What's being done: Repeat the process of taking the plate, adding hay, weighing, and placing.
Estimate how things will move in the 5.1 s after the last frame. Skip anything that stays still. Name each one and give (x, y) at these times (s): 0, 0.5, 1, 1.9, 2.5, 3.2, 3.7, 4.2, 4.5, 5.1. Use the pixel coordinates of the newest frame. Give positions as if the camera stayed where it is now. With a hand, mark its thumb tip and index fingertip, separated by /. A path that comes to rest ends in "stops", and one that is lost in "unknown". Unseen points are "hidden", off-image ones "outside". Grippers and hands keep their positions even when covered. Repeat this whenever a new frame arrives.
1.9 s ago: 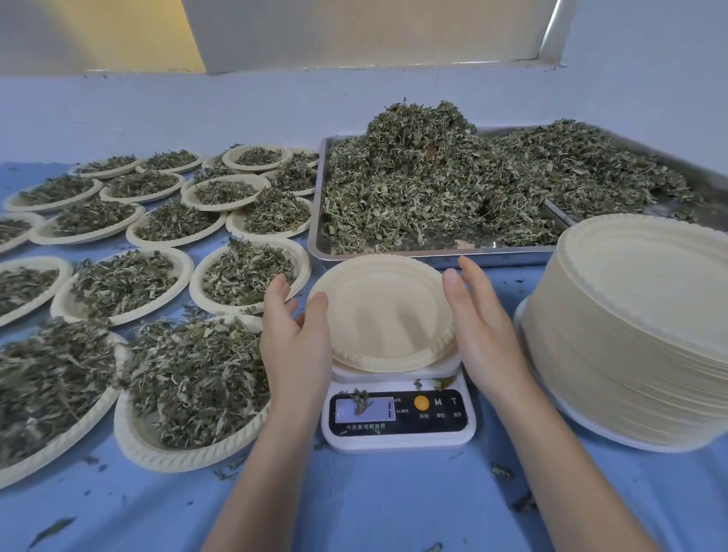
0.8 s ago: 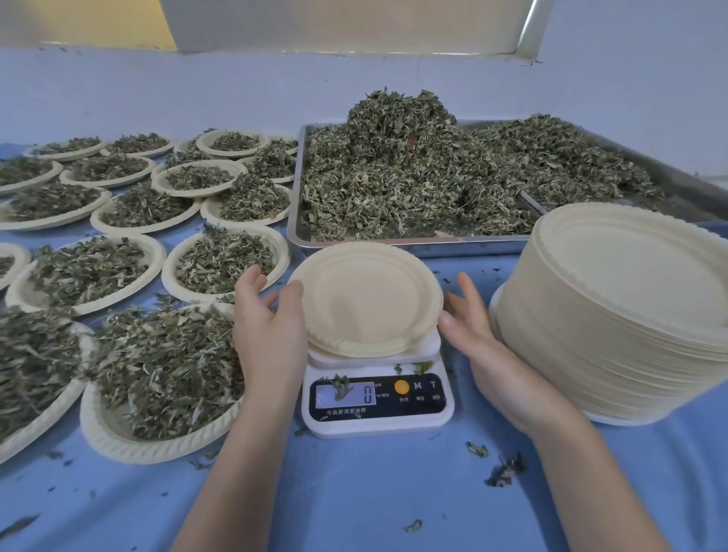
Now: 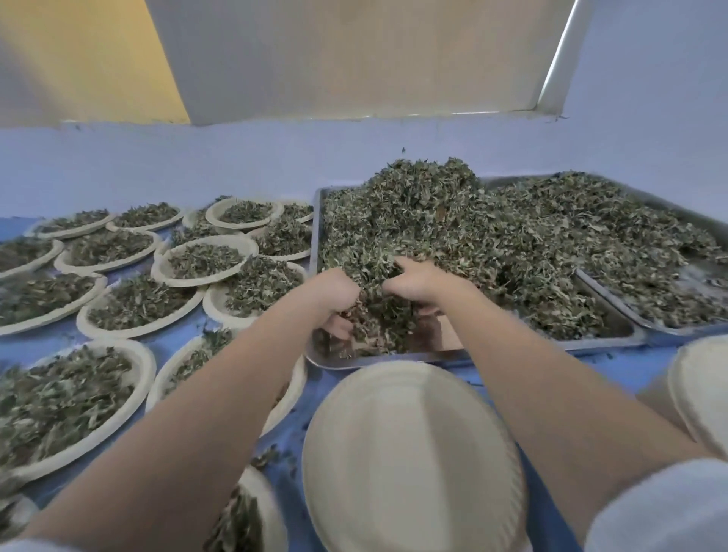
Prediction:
handful of dried leaves: (379, 313) (376, 327) (402, 304) (419, 468) stops
pinch of dried leaves: hidden hidden hidden hidden hidden (375, 304) (382, 295) (423, 421) hidden hidden
left hand: (344, 301)/(348, 307) (372, 332)/(366, 325) (379, 303)/(392, 289) (374, 385)/(410, 349) (335, 367)/(335, 321) (256, 376)/(271, 343) (275, 388)/(285, 354) (333, 370)/(340, 330) (308, 377)/(319, 335) (314, 395)/(297, 355)
right hand: (381, 287)/(389, 261) (370, 355)/(360, 318) (385, 311)/(375, 271) (384, 368)/(386, 324) (404, 325)/(411, 295) (360, 305)/(349, 277) (386, 285)/(372, 284) (415, 476)/(397, 312) (484, 355)/(496, 265) (532, 410)/(501, 345)

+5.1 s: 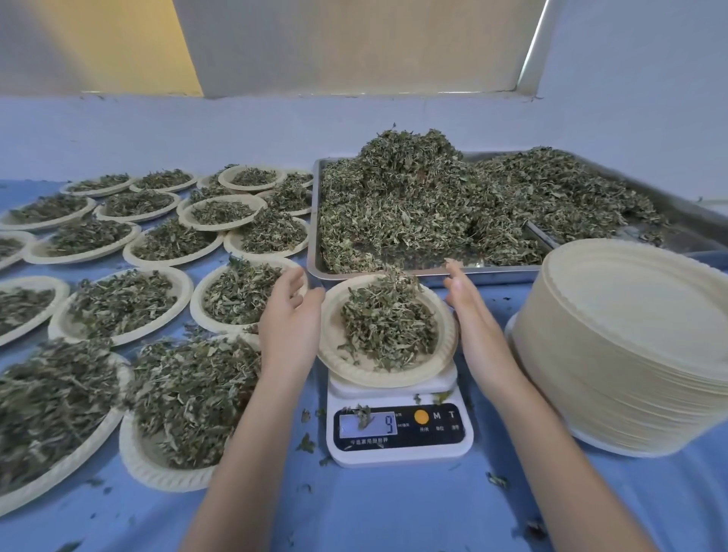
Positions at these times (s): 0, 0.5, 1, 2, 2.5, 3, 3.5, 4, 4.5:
beige paper plate: (387, 330) (387, 330) (387, 330) (387, 330) (388, 332) (251, 254) (181, 236) (197, 258) (194, 259)
handful of dried leaves: (388, 321) (388, 321) (388, 321) (388, 321) (388, 329) (253, 254) (182, 237) (197, 258) (194, 259)
pinch of dried leaves: hidden (383, 282) (382, 261) (387, 254) hidden hidden hidden hidden hidden
left hand: (317, 285)/(305, 261) (318, 292)/(299, 271) (319, 295)/(299, 273) (324, 299)/(308, 279) (327, 316)/(319, 285) (181, 258)/(167, 227) (128, 236)/(129, 238) (146, 256)/(122, 237) (301, 165)/(322, 172)
right hand: (458, 279)/(449, 255) (352, 282)/(371, 263) (367, 206)/(372, 228) (365, 223)/(371, 248) (421, 257)/(426, 255) (327, 221)/(321, 244) (238, 206)/(246, 244) (226, 222)/(254, 218) (322, 161)/(312, 182)

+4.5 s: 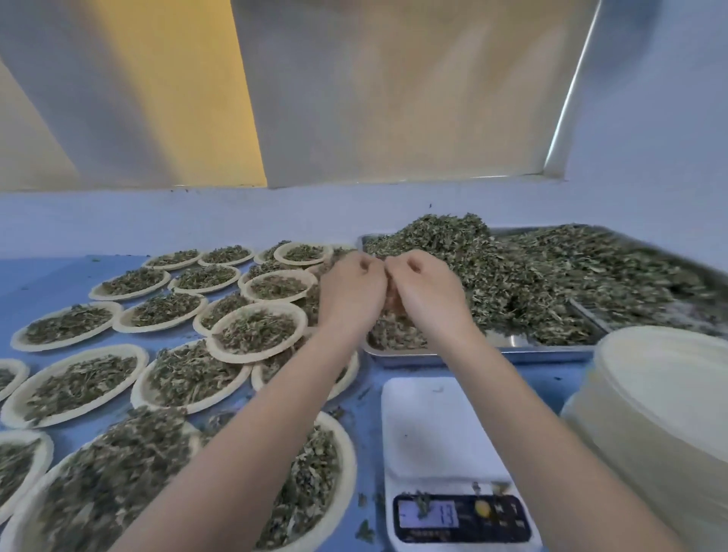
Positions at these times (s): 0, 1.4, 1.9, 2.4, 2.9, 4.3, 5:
beige paper plate: (673, 385) (621, 317) (442, 420) (446, 411) stops
handful of dried leaves: hidden hidden hidden hidden hidden (411, 332) (416, 294)
left hand: (370, 259)/(387, 264) (528, 276)/(532, 265) (373, 379)/(379, 354) (383, 357)/(355, 346) (395, 358)/(368, 325) (389, 310)/(394, 311) (410, 302)/(413, 290)
right hand: (390, 257)/(381, 275) (681, 281)/(681, 307) (504, 367)/(488, 355) (519, 346)/(511, 331) (538, 358)/(528, 330) (407, 312)/(404, 304) (414, 304)/(406, 276)

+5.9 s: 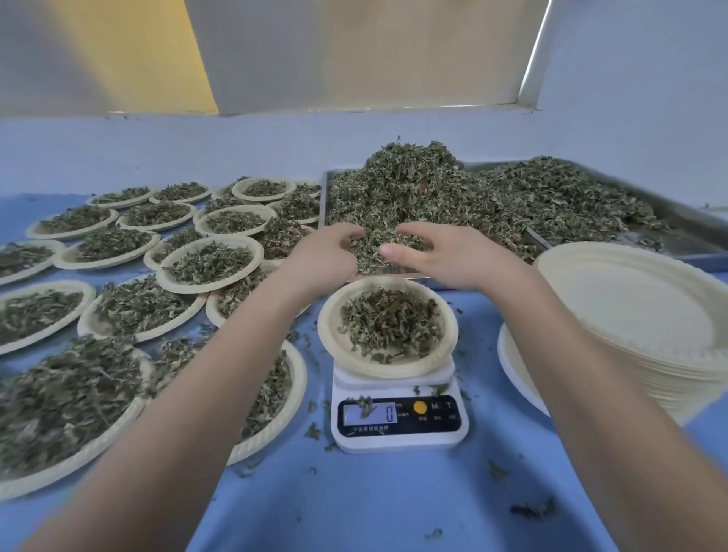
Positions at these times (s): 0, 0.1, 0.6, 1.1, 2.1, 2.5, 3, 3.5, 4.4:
beige paper plate: (388, 327) (388, 327) (388, 327) (310, 260) (188, 338) (156, 333) stops
beige paper plate: (637, 305) (637, 305) (637, 305) (637, 305) (637, 305) (637, 305) (637, 305) (586, 311) (425, 263)
handful of dried leaves: (390, 322) (390, 322) (390, 322) (306, 255) (175, 333) (174, 327) stops
left hand: (341, 261)/(367, 225) (339, 245)/(365, 214) (335, 271)/(337, 243) (241, 253)/(230, 211) (111, 330)/(123, 300) (129, 264)/(154, 235) (487, 221)/(518, 207) (544, 260)/(551, 264) (360, 217)/(375, 208)
right hand: (378, 247)/(392, 224) (384, 239)/(401, 219) (436, 246)/(428, 248) (358, 198)/(351, 201) (232, 322)/(240, 332) (218, 264)/(237, 259) (511, 221)/(490, 225) (638, 263)/(638, 263) (494, 224)/(489, 220)

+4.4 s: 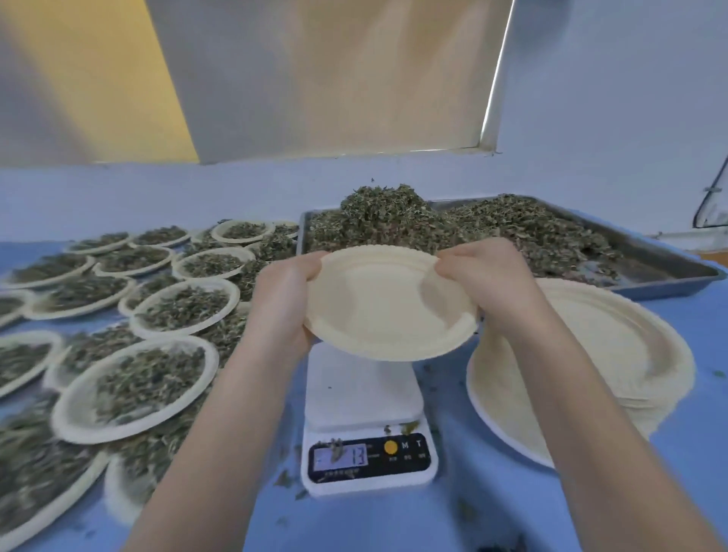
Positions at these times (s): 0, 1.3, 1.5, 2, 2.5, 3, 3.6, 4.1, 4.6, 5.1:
beige paper plate: (389, 303) (354, 371) stops
handful of dried leaves: hidden hidden hidden hidden (341, 289) (334, 281) (337, 300) (338, 361) stops
left hand: (321, 264)/(337, 255) (307, 334)/(283, 316) (305, 335)/(281, 315) (322, 324)/(304, 294) (321, 277)/(324, 267) (324, 295)/(333, 281) (329, 331)/(346, 287) (313, 322)/(339, 278) (301, 295)/(312, 284) (274, 300)/(285, 292)
right hand: (446, 266)/(444, 261) (415, 310)/(417, 292) (416, 311)/(415, 292) (396, 302)/(405, 284) (357, 299)/(371, 272) (341, 296)/(330, 281) (352, 330)/(332, 294) (346, 319)/(349, 283) (373, 286)/(362, 289) (288, 334)/(302, 299)

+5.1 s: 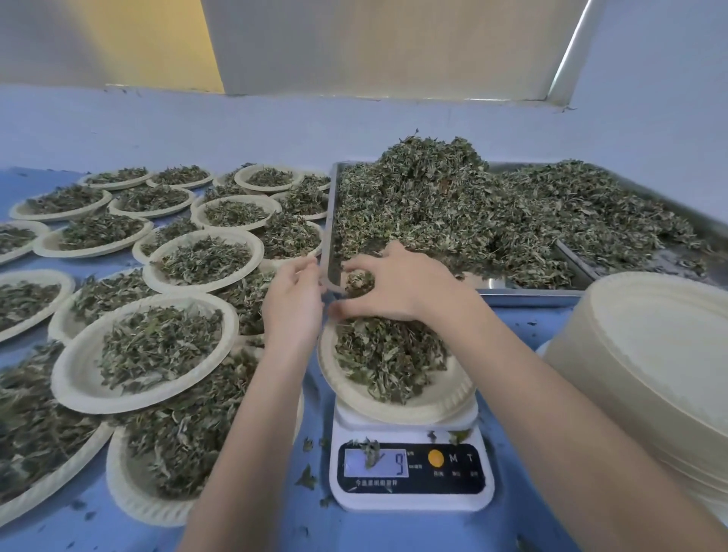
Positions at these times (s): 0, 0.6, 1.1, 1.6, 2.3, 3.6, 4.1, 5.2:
beige paper plate: (398, 359) (398, 359) (398, 359) (398, 359) (398, 359) (398, 359) (398, 359) (137, 238)
handful of dried leaves: (388, 351) (388, 351) (388, 351) (388, 351) (388, 351) (388, 351) (388, 351) (94, 228)
pinch of dried leaves: (359, 285) (387, 251) hidden hidden hidden hidden hidden hidden
left hand: (309, 264)/(322, 255) (316, 276)/(323, 270) (340, 281)/(343, 274) (343, 292)/(348, 284) (339, 289)/(346, 282) (341, 292)/(347, 284) (341, 298)/(347, 287) (74, 231)/(82, 203)
right hand: (323, 306)/(339, 265) (378, 251)/(365, 230) (383, 210)/(406, 210) (370, 293)/(377, 297) (401, 304)/(387, 293) (375, 265)/(390, 249) (387, 345)/(388, 320) (218, 227)/(218, 237)

